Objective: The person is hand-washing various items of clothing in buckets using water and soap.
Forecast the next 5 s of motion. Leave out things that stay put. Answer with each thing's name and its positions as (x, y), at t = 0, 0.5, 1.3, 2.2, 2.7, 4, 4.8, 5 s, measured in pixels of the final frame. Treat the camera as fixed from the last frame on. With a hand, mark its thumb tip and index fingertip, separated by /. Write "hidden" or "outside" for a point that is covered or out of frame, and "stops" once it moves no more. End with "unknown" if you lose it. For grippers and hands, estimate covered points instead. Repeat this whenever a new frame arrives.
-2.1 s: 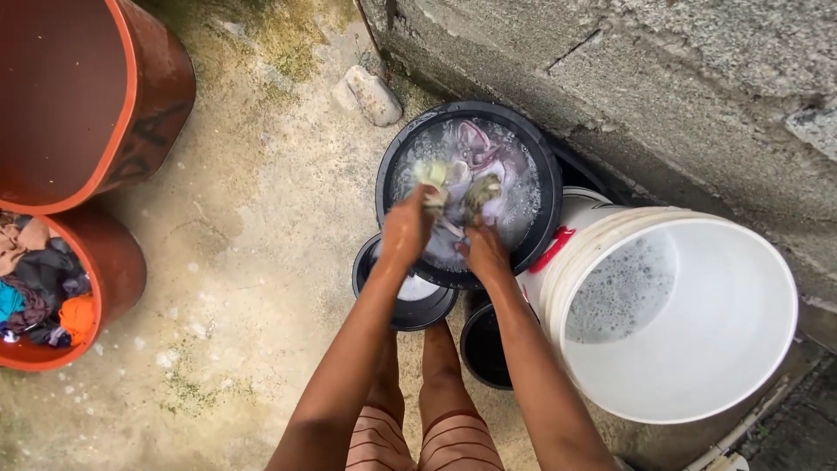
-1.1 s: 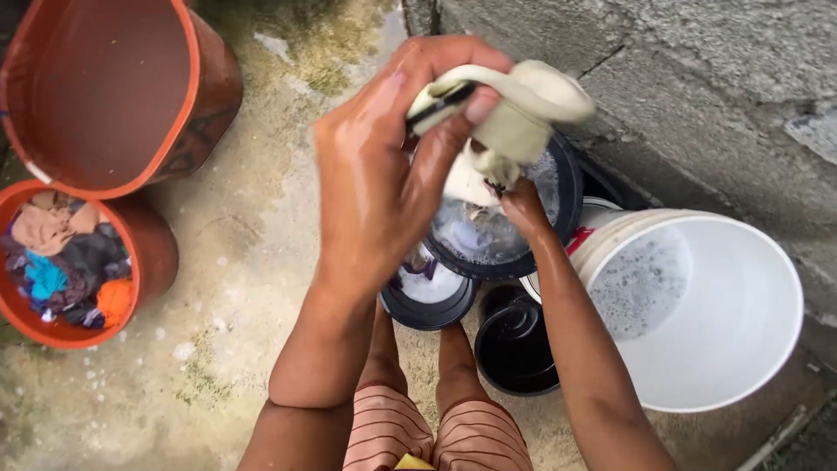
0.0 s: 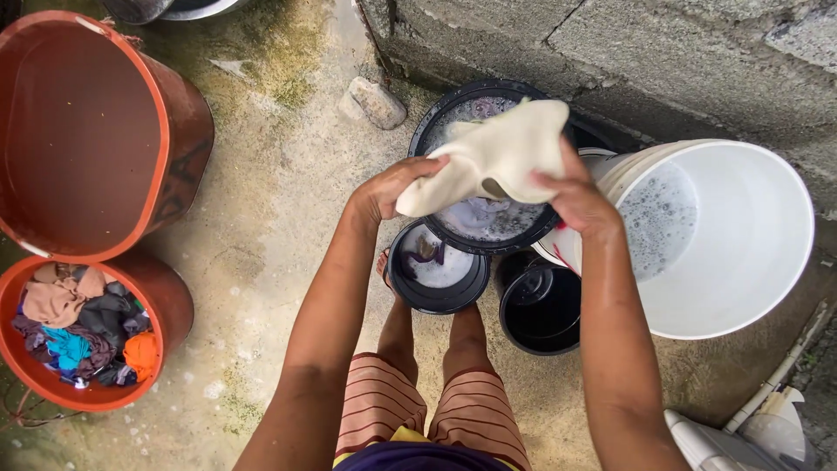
cream garment with black marking: (494, 157) (483, 160) (458, 170) (496, 197) (496, 188) (463, 180) (425, 188) (168, 182)
left hand: (444, 161)/(453, 171) (422, 144)/(421, 148) (438, 179)/(431, 155) (476, 162)/(474, 167) (459, 205)/(459, 176) (434, 161)/(455, 162) (375, 192)/(380, 194) (97, 185)/(129, 188)
right hand: (547, 153)/(534, 132) (549, 169)/(541, 168) (477, 150)/(474, 151) (494, 165)/(479, 171) (474, 215)/(502, 170) (448, 237)/(444, 223) (394, 191)/(381, 170) (434, 191)/(448, 154)

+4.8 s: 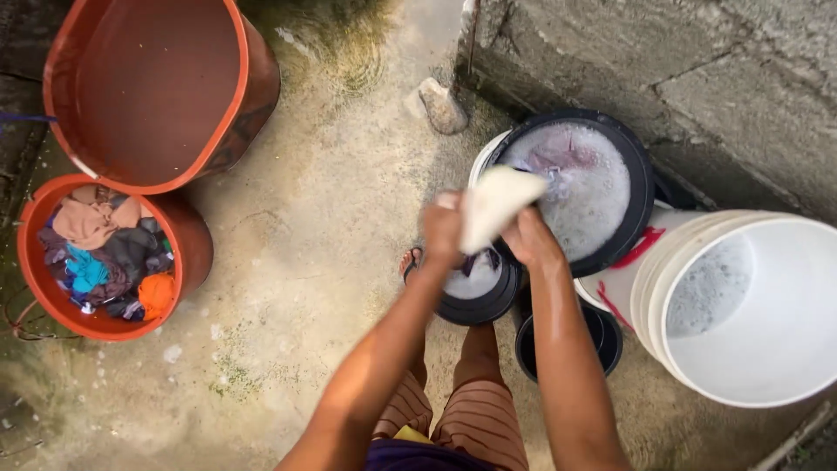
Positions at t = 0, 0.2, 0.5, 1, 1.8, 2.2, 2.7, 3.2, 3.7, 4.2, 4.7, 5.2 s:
cream garment with black marking: (496, 203) (253, 139) (148, 84) stops
small pale lavender cloth: hidden hidden (533, 207) (580, 257) (431, 208) (170, 53) stops
pink striped and pale yellow garment bunch: (565, 154) (565, 154) (565, 154) (565, 154) (565, 154) (561, 167) (600, 198) (550, 255) (583, 225) (557, 233) (559, 217) (212, 81)
left hand: (460, 196)/(462, 199) (212, 128)/(233, 136) (258, 119)/(260, 122) (615, 226)/(608, 234) (434, 171)/(425, 175) (403, 171)/(400, 139) (584, 136)/(577, 165) (582, 205)/(557, 221) (660, 247)/(631, 259) (540, 186)/(574, 210) (565, 203)/(556, 201) (229, 135)/(218, 143)
right hand: (494, 199)/(480, 177) (505, 208)/(525, 177) (527, 219)/(533, 211) (652, 228)/(624, 222) (536, 188)/(528, 184) (550, 172)/(560, 178) (656, 240)/(642, 242) (568, 238)/(550, 246) (650, 233)/(600, 189) (536, 263)/(548, 225) (578, 189)/(554, 193) (529, 200)/(524, 210)

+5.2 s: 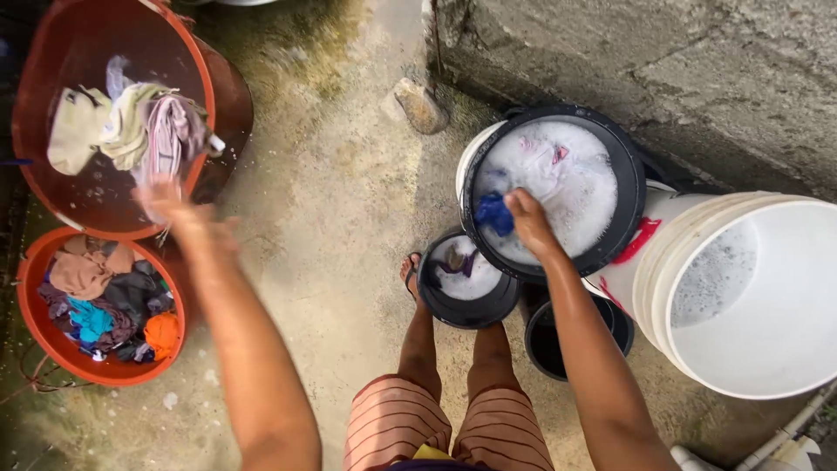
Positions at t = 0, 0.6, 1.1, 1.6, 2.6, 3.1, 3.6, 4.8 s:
small royal blue cloth: (493, 213) (579, 210) (390, 184) (158, 71) stops
plain white garment: (534, 164) (534, 164) (557, 170) (587, 238) (530, 241) (112, 119) stops
white garment with pink trim: (558, 153) (558, 153) (558, 153) (558, 153) (558, 153) (558, 153) (567, 251) (280, 181)
left hand: (170, 182)/(166, 186) (578, 202)/(559, 200) (333, 176)/(344, 164) (522, 186)/(515, 179) (513, 195)/(522, 194) (155, 203)/(183, 189) (552, 208)/(563, 207) (216, 196)/(241, 182)
right hand: (503, 196)/(500, 206) (587, 191)/(564, 206) (522, 179)/(527, 168) (620, 234)/(603, 242) (563, 182)/(544, 184) (509, 220)/(523, 203) (595, 254)/(612, 267) (497, 196)/(508, 174)

